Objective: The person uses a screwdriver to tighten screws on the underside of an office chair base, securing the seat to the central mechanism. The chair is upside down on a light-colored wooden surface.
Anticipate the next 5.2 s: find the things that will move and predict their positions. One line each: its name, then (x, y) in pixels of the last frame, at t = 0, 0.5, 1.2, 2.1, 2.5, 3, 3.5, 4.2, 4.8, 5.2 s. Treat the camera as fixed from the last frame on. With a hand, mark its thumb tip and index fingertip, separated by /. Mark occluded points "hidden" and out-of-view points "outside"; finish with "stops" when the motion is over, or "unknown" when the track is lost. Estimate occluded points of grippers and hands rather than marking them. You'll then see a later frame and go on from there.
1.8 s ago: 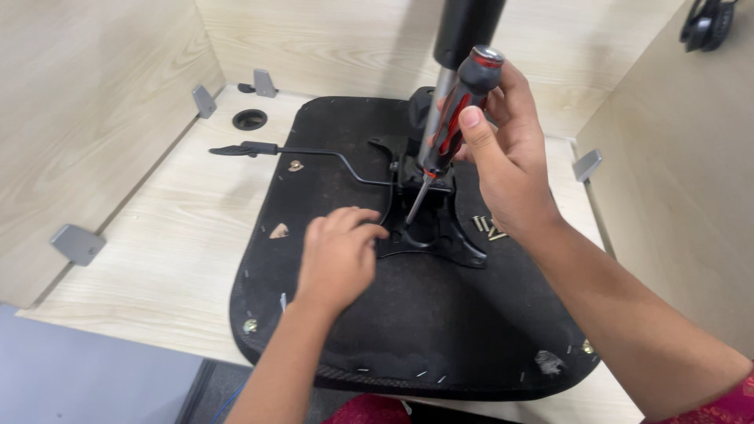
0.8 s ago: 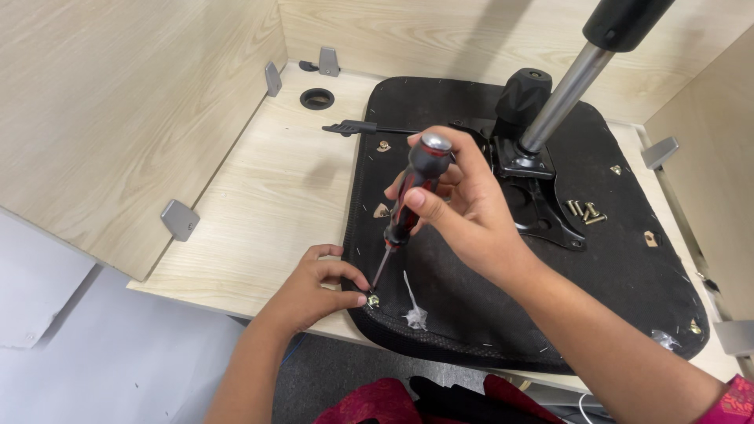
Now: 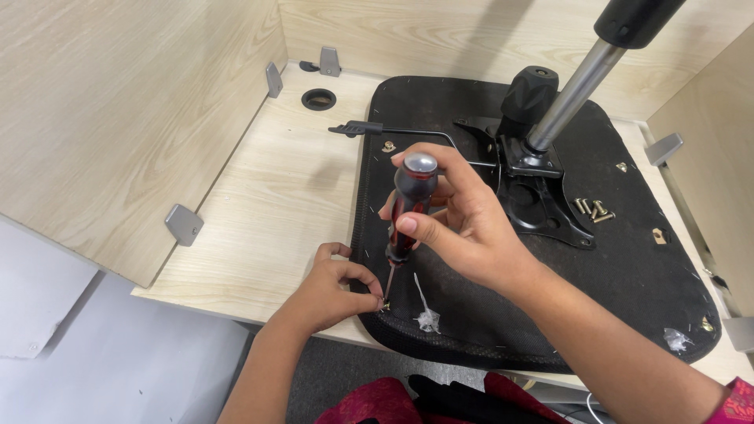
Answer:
red and black screwdriver: (406, 220) (415, 228) (396, 233) (397, 227) (397, 225) (360, 248) (399, 230) stops
left hand: (377, 307)/(377, 294) (376, 306)/(373, 293) (376, 309)/(375, 294) (374, 308)/(374, 293) (370, 302)/(376, 290) (363, 279)/(379, 213) (393, 272)/(386, 194) (410, 262)/(389, 173) (403, 254)/(404, 169) (414, 268)/(398, 176)
right hand: (400, 220)/(398, 162) (401, 235)/(397, 185) (395, 258)/(366, 192) (383, 238)/(374, 196) (382, 239)/(376, 191) (355, 282)/(316, 230) (379, 247)/(374, 198) (393, 244)/(356, 184) (401, 230)/(380, 184) (386, 246)/(387, 186)

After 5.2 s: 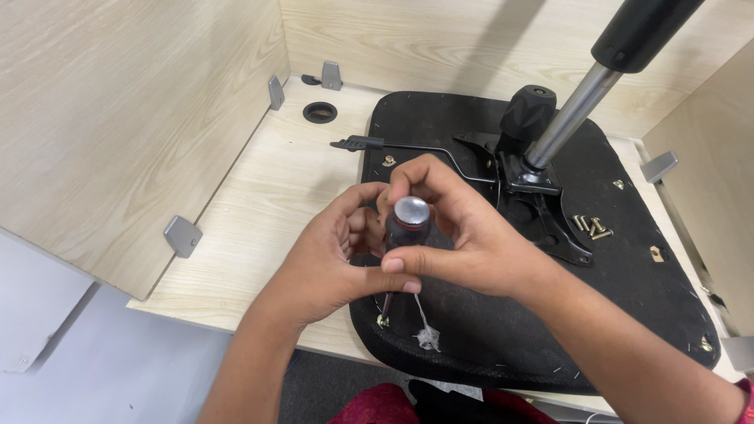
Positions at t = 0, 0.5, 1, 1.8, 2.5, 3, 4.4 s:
red and black screwdriver: (403, 244) (407, 240) (402, 240) (399, 245) (397, 250) (401, 245) (388, 254)
left hand: (416, 287)/(400, 193) (406, 269)/(401, 187) (400, 256)/(410, 206) (416, 263)/(406, 210) (412, 275)/(415, 217) (417, 269)/(413, 213) (414, 285)/(413, 224)
right hand: (388, 265)/(390, 204) (415, 259)/(380, 214) (415, 228)/(388, 188) (404, 259)/(397, 195) (398, 255)/(404, 181) (394, 258)/(392, 202) (398, 267)/(387, 216)

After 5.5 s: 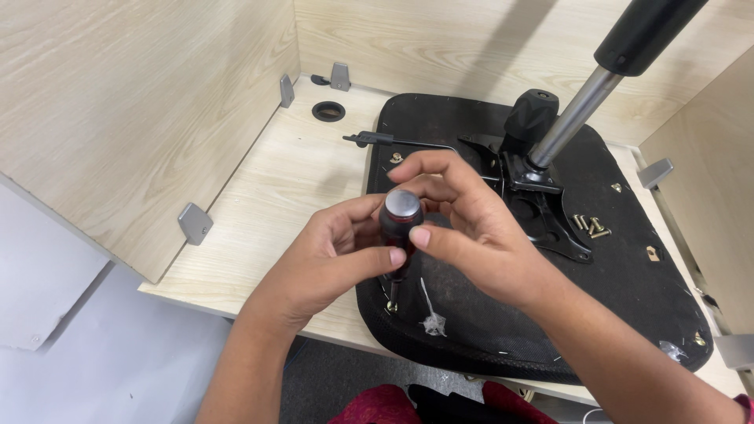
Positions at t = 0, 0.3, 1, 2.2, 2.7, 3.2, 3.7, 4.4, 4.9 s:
left hand: (404, 256)/(415, 201) (421, 276)/(417, 223) (418, 262)/(413, 206) (409, 258)/(418, 208) (395, 248)/(410, 202) (412, 251)/(409, 208) (418, 257)/(417, 215) (408, 244)/(412, 199) (420, 258)/(415, 210)
right hand: (417, 235)/(401, 182) (400, 261)/(395, 211) (398, 255)/(389, 200) (416, 242)/(401, 189) (411, 233)/(402, 189) (396, 238)/(399, 187) (401, 238)/(404, 191) (409, 219)/(389, 185) (406, 224)/(398, 195)

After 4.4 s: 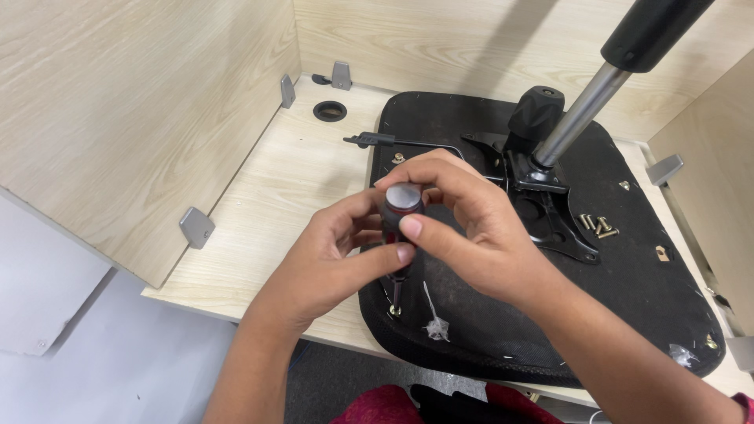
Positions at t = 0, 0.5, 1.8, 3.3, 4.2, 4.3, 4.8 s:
red and black screwdriver: (401, 232) (410, 232) (415, 231) (418, 233) (399, 232) stops
left hand: (408, 249)/(412, 202) (420, 263)/(416, 212) (419, 250)/(396, 197) (420, 255)/(401, 186) (432, 271)/(405, 195) (421, 259)/(404, 190) (426, 270)/(407, 200)
right hand: (408, 224)/(388, 188) (405, 230)/(397, 199) (409, 250)/(416, 172) (411, 250)/(418, 184) (407, 245)/(409, 200) (413, 228)/(403, 192) (406, 246)/(405, 198)

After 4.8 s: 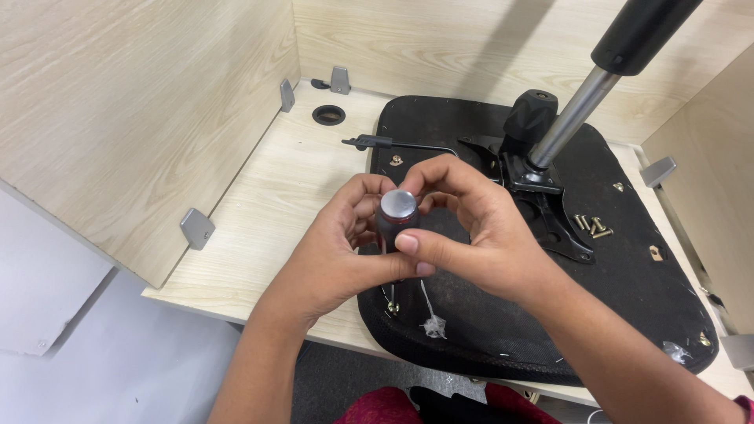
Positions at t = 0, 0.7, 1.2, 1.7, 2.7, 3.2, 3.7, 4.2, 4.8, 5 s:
red and black screwdriver: (397, 233) (406, 228) (413, 229) (415, 224) (488, 195) (522, 195) (485, 202) (448, 214) (444, 221) (443, 225)
left hand: (424, 266)/(406, 200) (425, 268)/(403, 194) (420, 255)/(404, 201) (418, 251)/(397, 205) (397, 318)/(395, 307) (399, 316)/(389, 311) (403, 330)/(395, 300) (396, 317)/(391, 306) (396, 318)/(389, 306) (397, 320)/(385, 310)
right hand: (404, 243)/(404, 197) (409, 238)/(402, 191) (396, 241)/(413, 181) (406, 246)/(405, 182) (496, 178)/(487, 153) (528, 177)/(516, 155) (501, 180)/(482, 153) (460, 198)/(448, 170) (459, 213)/(469, 151) (434, 248)/(451, 165)

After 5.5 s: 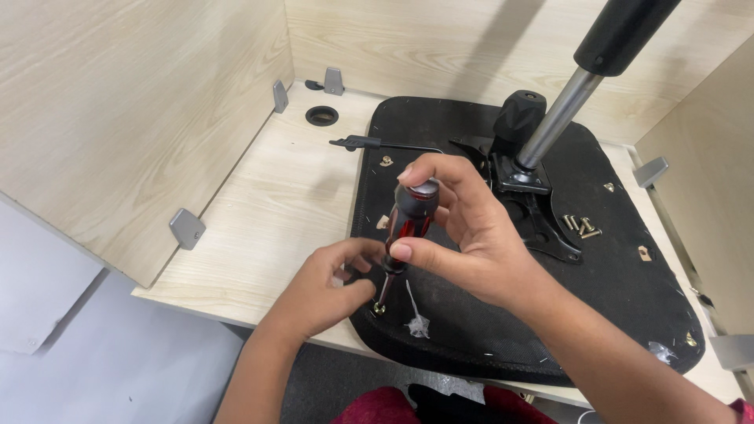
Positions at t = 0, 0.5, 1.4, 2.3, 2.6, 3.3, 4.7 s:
red and black screwdriver: (406, 231) (410, 235) (401, 226) (399, 223) (393, 220) (400, 221) (409, 227)
left hand: (372, 288)/(384, 256) (403, 253)/(403, 215) (408, 252)/(410, 201) (404, 244)/(393, 197) (392, 243)/(389, 188) (400, 244)/(382, 211) (360, 277)/(376, 249)
right hand: (395, 252)/(404, 176) (398, 257)/(414, 174) (412, 225)/(419, 171) (393, 230)/(405, 157) (399, 218)/(399, 160) (387, 243)/(389, 166) (413, 212)/(415, 155)

